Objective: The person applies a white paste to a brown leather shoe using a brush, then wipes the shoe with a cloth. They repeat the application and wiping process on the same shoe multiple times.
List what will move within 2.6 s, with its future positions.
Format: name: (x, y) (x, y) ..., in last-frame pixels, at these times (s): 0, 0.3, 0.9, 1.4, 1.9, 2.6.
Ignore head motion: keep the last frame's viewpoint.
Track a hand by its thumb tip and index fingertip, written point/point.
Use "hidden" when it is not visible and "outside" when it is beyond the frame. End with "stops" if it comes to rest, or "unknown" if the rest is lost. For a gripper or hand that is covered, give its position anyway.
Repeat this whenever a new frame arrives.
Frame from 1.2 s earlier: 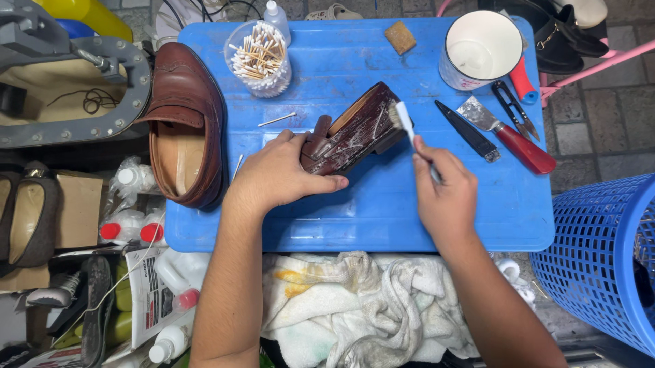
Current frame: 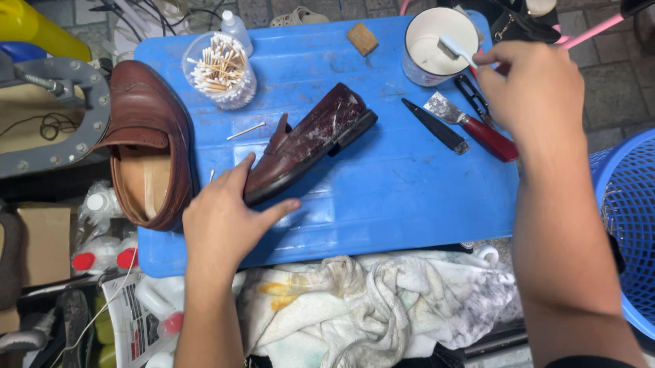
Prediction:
brown leather loafer with white paste: (307, 143) (296, 150) (323, 140) (321, 138) (320, 138) (325, 140)
white toothbrush: (465, 57) (445, 53) (383, 119) (353, 160) (362, 168) (358, 169)
left hand: (297, 208)/(247, 157) (264, 206)/(222, 175) (304, 202)/(279, 187) (305, 202)/(275, 183) (298, 201)/(278, 184) (300, 203)/(283, 195)
right hand: (489, 74)/(483, 59) (470, 53)/(465, 51) (397, 144)/(393, 129) (374, 179)/(370, 170) (376, 183)/(375, 178) (368, 190)/(366, 184)

